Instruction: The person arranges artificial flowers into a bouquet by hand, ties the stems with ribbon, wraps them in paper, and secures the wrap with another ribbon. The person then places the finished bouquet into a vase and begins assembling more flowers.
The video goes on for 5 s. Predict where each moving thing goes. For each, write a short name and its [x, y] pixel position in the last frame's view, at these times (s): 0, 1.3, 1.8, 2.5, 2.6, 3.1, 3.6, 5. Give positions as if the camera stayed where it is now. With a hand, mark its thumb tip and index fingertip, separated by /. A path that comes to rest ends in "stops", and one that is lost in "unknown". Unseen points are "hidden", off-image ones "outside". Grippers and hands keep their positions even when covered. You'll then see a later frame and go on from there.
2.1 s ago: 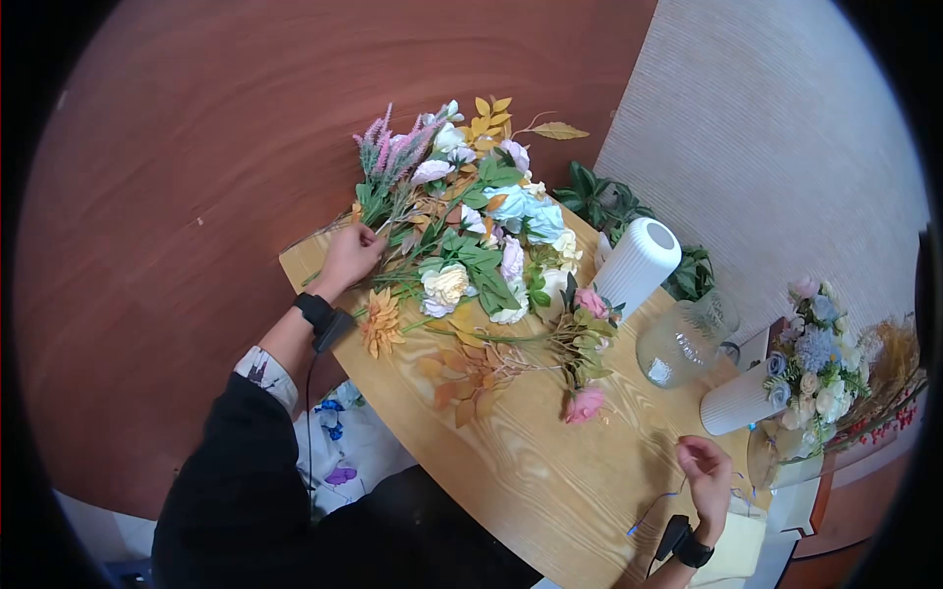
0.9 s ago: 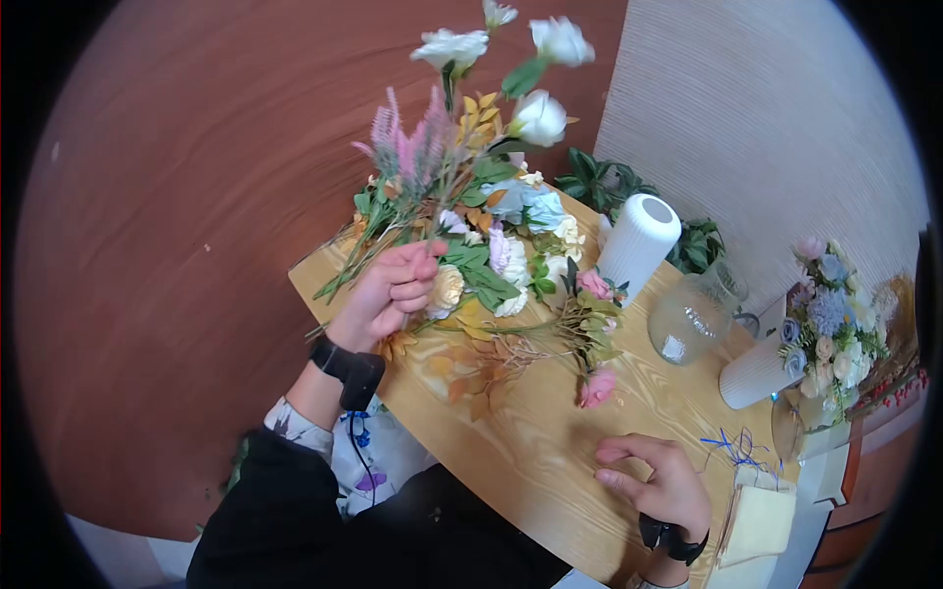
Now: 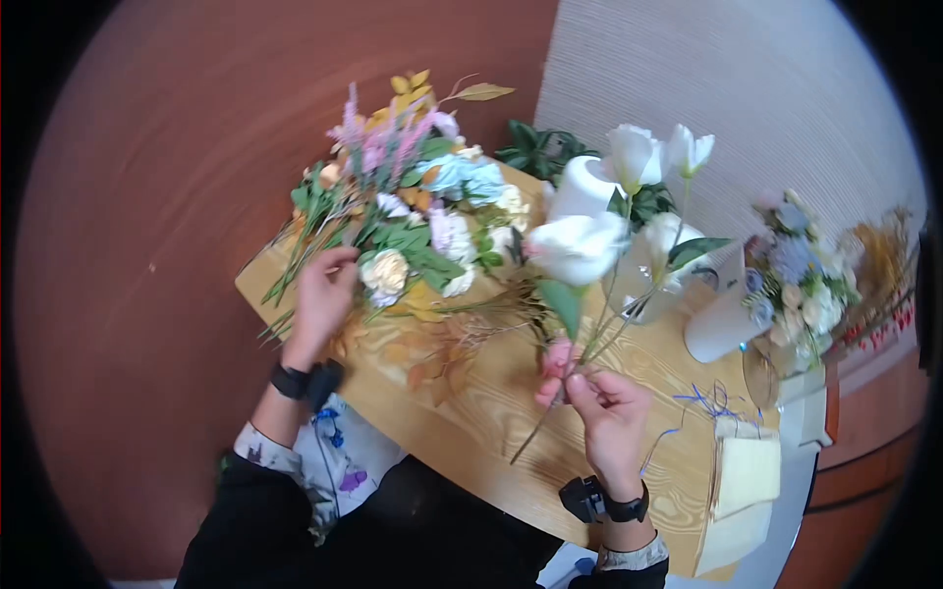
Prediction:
bouquet begun with white lisianthus stem: [611, 265] [681, 333] [713, 351] [702, 326] [703, 325] [703, 333] [718, 346] [703, 338]
pink lavender bunch: [376, 159] [376, 159] [388, 160] [402, 110] [440, 120] [365, 131] [389, 136] [333, 172]
pink peony stem: [492, 184] [492, 184] [492, 184] [492, 184] [492, 184] [492, 184] [492, 184] [669, 358]
cream yellow peony stem: [389, 269] [387, 229] [474, 243] stops
left hand: [358, 272]/[359, 260] [347, 256]/[353, 251] [368, 238]/[366, 222] [402, 266]/[414, 251] [432, 279]/[445, 265] [403, 253]/[413, 245] [377, 233]/[379, 226] [570, 420]/[578, 414]
right hand: [571, 380]/[559, 373] [598, 413]/[601, 409] [611, 415]/[612, 414] [607, 401]/[607, 400] [608, 399]/[606, 398] [602, 406]/[605, 403] [611, 414]/[615, 411] [613, 410]/[613, 412]

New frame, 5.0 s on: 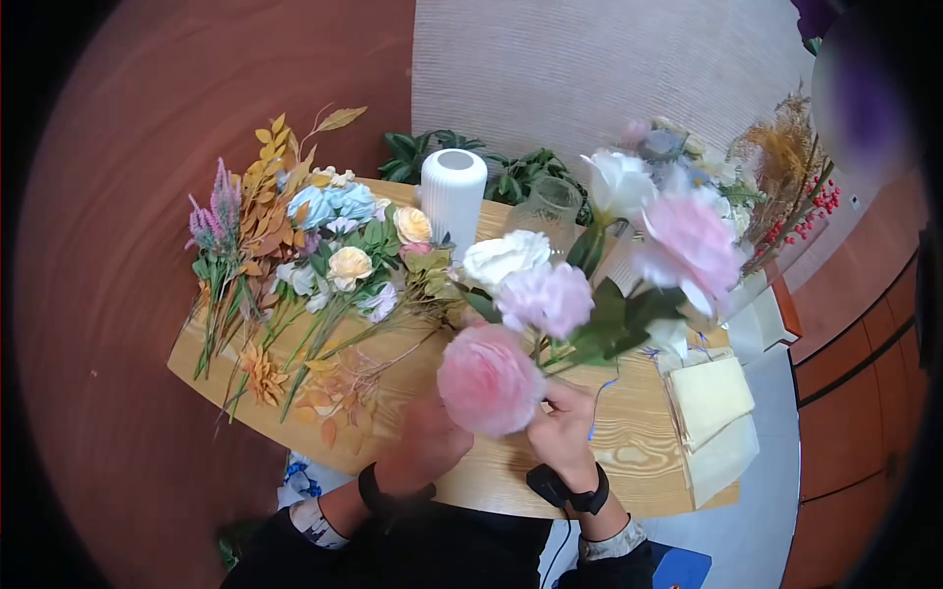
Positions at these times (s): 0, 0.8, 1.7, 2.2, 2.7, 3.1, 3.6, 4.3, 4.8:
bouquet begun with white lisianthus stem: [589, 287] [574, 312] [626, 336] [611, 325] [606, 323] [604, 313] [609, 322] [578, 338] [564, 292]
pink peony stem: [567, 317] [552, 320] [617, 340] [609, 326] [600, 316] [580, 304] hidden hidden hidden
pale pink peony stem: hidden hidden [378, 217] [324, 182] [326, 194] [292, 196] [604, 321] [554, 351] [554, 286]
cream yellow peony stem: [354, 265] [354, 265] [355, 260] [333, 224] [318, 228] [364, 264] stops
left hand: [482, 405]/[487, 397] [481, 426]/[486, 420] [285, 340]/[291, 344] [297, 344]/[306, 333] [279, 339]/[282, 326] [308, 347]/[317, 334] [502, 424]/[503, 404] [487, 430]/[496, 420] [483, 426]/[492, 404]
right hand: [516, 384]/[518, 385] [498, 411]/[503, 411] [522, 411]/[522, 409] [515, 407]/[514, 401] [516, 408]/[514, 406] [517, 399]/[518, 402] [514, 427]/[522, 398] [517, 448]/[522, 417] [485, 431]/[486, 404]

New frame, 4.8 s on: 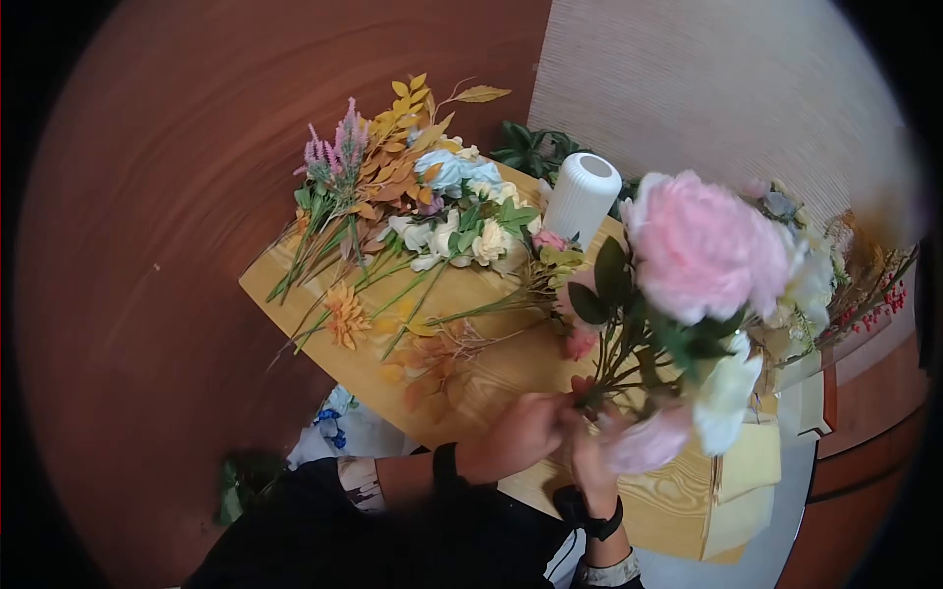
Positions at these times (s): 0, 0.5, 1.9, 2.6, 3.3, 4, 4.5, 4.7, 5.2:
bouquet begun with white lisianthus stem: [678, 317] [714, 350] [685, 339] [677, 330] [701, 355] [699, 327] [702, 352] [704, 322] [711, 331]
pink lavender bunch: [333, 171] [333, 171] [333, 171] [333, 171] [333, 171] [333, 171] [333, 171] [333, 166] [467, 233]
pale pink peony stem: [670, 309] [721, 350] hidden hidden hidden hidden hidden hidden hidden
cream yellow peony stem: [483, 240] [483, 240] [601, 281] [616, 290] [648, 318] [644, 280] [613, 294] [640, 280] [648, 282]
left hand: [569, 422]/[583, 403] [424, 304]/[420, 296] [570, 425]/[580, 415] [561, 445]/[579, 411] [576, 448]/[592, 414] [571, 437]/[580, 421] [371, 240]/[362, 243] [373, 237]/[352, 246] [388, 267]/[388, 263]
right hand: [570, 427]/[581, 401] [591, 409]/[595, 403] [589, 423]/[589, 407] [585, 419]/[589, 408] [588, 424]/[596, 408] [602, 410]/[590, 407] [596, 428]/[584, 426] [606, 418]/[591, 424] [611, 418]/[596, 427]

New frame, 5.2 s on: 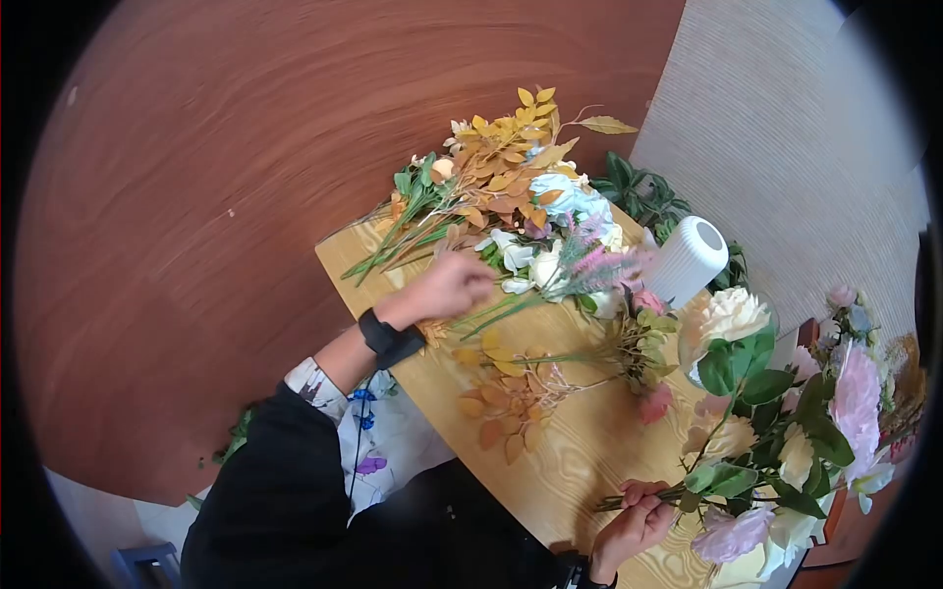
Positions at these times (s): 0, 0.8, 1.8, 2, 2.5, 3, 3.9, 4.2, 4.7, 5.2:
bouquet begun with white lisianthus stem: [774, 434] [781, 442] [749, 417] [731, 427] [714, 424] [718, 420] [669, 398] [670, 382] [712, 379] [644, 411]
cream yellow peony stem: [729, 368] [754, 372] hidden hidden hidden hidden hidden hidden hidden hidden
orange ranunculus bunch: [423, 187] [422, 159] [610, 464] [632, 478] [618, 483] [631, 496] [675, 520] [706, 481] [746, 449] [708, 506]
left hand: [486, 284]/[485, 280] [393, 200]/[391, 193] [534, 466]/[557, 447] [564, 510]/[592, 482] [563, 503]/[586, 481] [566, 513]/[602, 473] [628, 506]/[653, 473] [641, 514]/[643, 499] [670, 495]/[664, 491] [673, 470]/[683, 453]
right hand: [661, 494]/[644, 497] [663, 494]/[651, 501] [645, 496]/[647, 490] [640, 506]/[642, 499] [630, 503]/[631, 495] [620, 507]/[623, 497] [606, 514]/[607, 502] [607, 492]/[605, 478] [652, 483]/[638, 480] [570, 505]/[579, 478]

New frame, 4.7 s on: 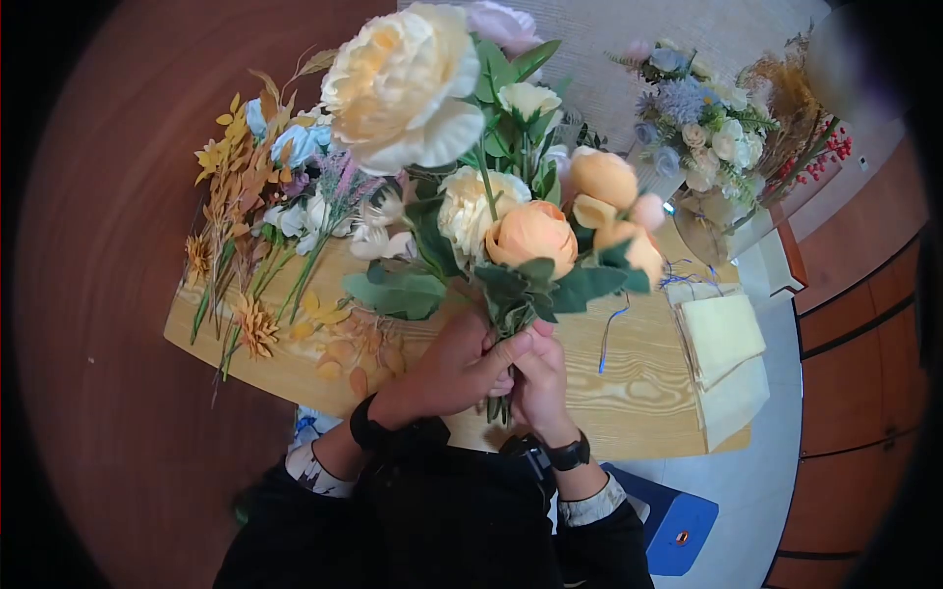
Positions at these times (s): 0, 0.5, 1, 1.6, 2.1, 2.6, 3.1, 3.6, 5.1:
bouquet begun with white lisianthus stem: [494, 199] [474, 273] [531, 187] [575, 222] [599, 217] [690, 238] [700, 254] [709, 262] [712, 272]
pink lavender bunch: [336, 199] [336, 199] [336, 199] [336, 199] [336, 199] [344, 188] [374, 182] [288, 310] [288, 310]
orange ranunculus bunch: [575, 243] [605, 324] [605, 229] hidden hidden hidden hidden hidden hidden
white peony bunch: [299, 221] [299, 221] [299, 221] [299, 221] [299, 221] [299, 221] [299, 221] [312, 205] [179, 98]
left hand: [528, 340]/[529, 338] [545, 310]/[545, 287] [524, 345]/[524, 372] [512, 404]/[520, 398] [504, 409]/[529, 378] [307, 278]/[304, 274] [324, 264]/[324, 259] [274, 248]/[274, 252] [172, 134]/[186, 119]
right hand: [510, 337]/[493, 343] [474, 402]/[465, 372] [499, 381]/[490, 378] [511, 380]/[504, 377] [522, 390]/[517, 392] [596, 369]/[574, 372] [608, 375]/[586, 377] [611, 378]/[588, 381] [613, 380]/[590, 384]

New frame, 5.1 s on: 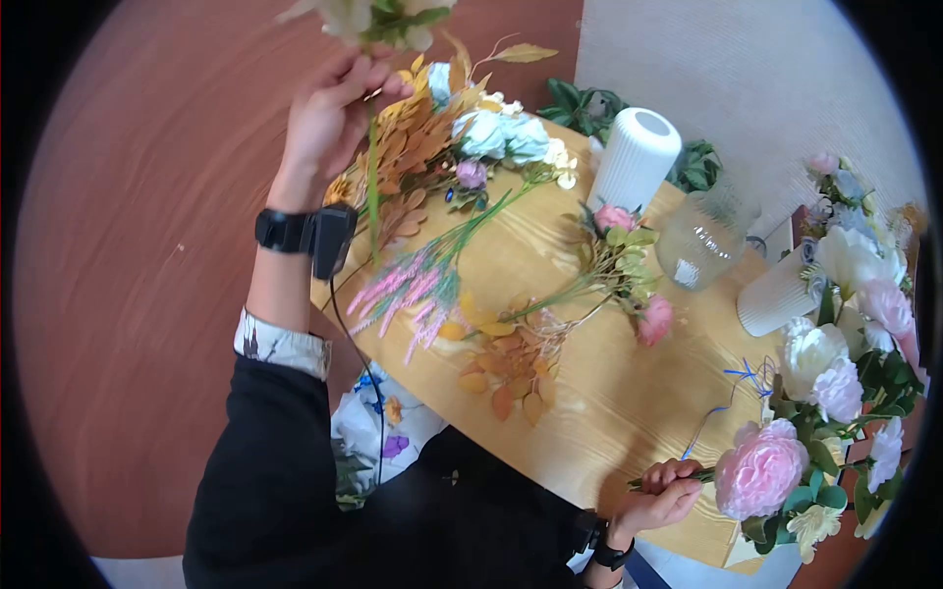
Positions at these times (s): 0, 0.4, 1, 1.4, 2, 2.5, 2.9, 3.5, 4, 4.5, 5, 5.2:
bouquet begun with white lisianthus stem: [818, 412] [818, 412] [772, 358] [746, 335] [768, 344] [804, 380] [808, 400] [812, 411] [808, 422] [816, 406] [818, 390] [820, 386]
pink lavender bunch: [420, 280] [420, 280] [420, 280] [420, 280] [420, 280] [420, 280] [455, 288] [485, 299] [477, 295] stops
white peony bunch: [376, 29] [469, 118] [470, 119] [470, 119] [470, 119] [470, 119] [470, 119] [470, 119] [470, 119] [522, 186] [518, 176] [518, 176]
yellow-orange leaf branch: [417, 133] [417, 133] [417, 133] [417, 133] [417, 133] [417, 133] [417, 133] [417, 133] [395, 161] [429, 150] stops
left hand: [366, 63]/[386, 54] [401, 133]/[407, 116] [279, 356]/[283, 356] [385, 450]/[390, 456] [389, 434]/[394, 436] [347, 348]/[357, 348] [460, 258]/[449, 241] [506, 222]/[503, 212] [415, 225]/[369, 189] [423, 244]/[436, 204] [355, 148]/[357, 147] [407, 167]/[408, 165]
right hand: [699, 476]/[678, 471] [700, 482]/[677, 476] [664, 463]/[643, 460] [637, 451]/[614, 452] [648, 454]/[625, 456] [681, 469]/[657, 467] [687, 488]/[667, 485] [698, 489]/[675, 486] [698, 495]/[678, 492] [700, 487]/[681, 480] [700, 485]/[684, 475] [699, 482]/[685, 472]

